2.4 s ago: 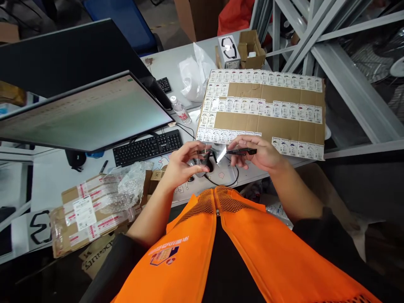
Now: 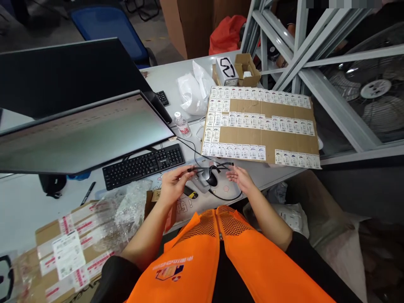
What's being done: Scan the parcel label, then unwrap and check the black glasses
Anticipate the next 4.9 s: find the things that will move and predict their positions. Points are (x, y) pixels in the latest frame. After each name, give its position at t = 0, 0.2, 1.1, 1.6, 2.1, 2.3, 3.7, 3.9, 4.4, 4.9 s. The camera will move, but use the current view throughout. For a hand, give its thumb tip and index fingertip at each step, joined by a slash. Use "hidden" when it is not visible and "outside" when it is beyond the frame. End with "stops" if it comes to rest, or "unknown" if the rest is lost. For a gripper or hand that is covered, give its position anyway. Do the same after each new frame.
black glasses: (211, 168) (206, 160) (211, 149) (214, 143) (215, 139) (212, 141) (187, 157) (182, 159) (180, 170) (173, 177)
gray barcode scanner: (201, 180) (201, 180) (201, 180) (202, 183) (203, 185) (204, 186) (236, 144) (231, 139) (233, 143) (211, 168)
left hand: (192, 171)/(194, 167) (186, 165)/(189, 161) (195, 150)/(197, 148) (199, 142)/(199, 142) (202, 138)/(202, 138) (199, 138)/(198, 139) (165, 163)/(168, 158) (167, 164)/(170, 160) (159, 179)/(165, 172) (153, 185)/(159, 178)
right hand: (231, 162)/(230, 168) (240, 154)/(239, 160) (242, 163)/(239, 171) (215, 170)/(215, 177) (216, 172)/(221, 164) (212, 175)/(217, 167) (229, 145)/(235, 152) (231, 142)/(236, 149) (228, 145)/(235, 146) unknown

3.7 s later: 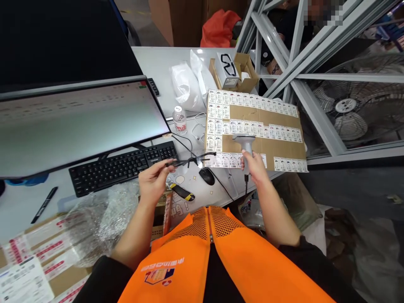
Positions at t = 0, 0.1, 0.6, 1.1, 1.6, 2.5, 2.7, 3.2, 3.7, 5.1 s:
black glasses: (192, 159) (188, 162) (187, 175) (181, 182) (151, 216) (144, 293) (147, 298) (170, 272) (126, 258) outside
gray barcode scanner: (246, 147) (239, 142) (239, 145) (214, 169) (194, 188) stops
clear bubble wrap: (107, 215) (107, 215) (107, 215) (107, 215) (107, 215) (107, 215) (107, 215) (107, 215) (119, 214) hidden
left hand: (168, 166)/(170, 161) (171, 167)/(174, 163) (163, 185)/(168, 176) (156, 193)/(162, 184) (123, 237)/(131, 222) outside outside (146, 298)/(150, 273) (67, 274)/(55, 284) unknown

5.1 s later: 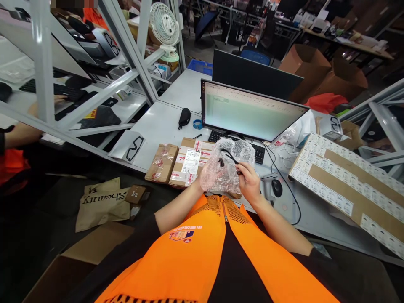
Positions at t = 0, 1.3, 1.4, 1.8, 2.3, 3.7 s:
black glasses: (231, 158) (216, 171) (216, 171) (214, 166) (221, 170) (273, 177)
clear bubble wrap: hidden (221, 175) (224, 177) (231, 170) (227, 171) (277, 176)
right hand: (243, 172)/(234, 166) (236, 166)/(223, 172) (241, 167)/(228, 171) (244, 177)/(246, 166) (231, 172)/(230, 166) (273, 178)/(281, 175)

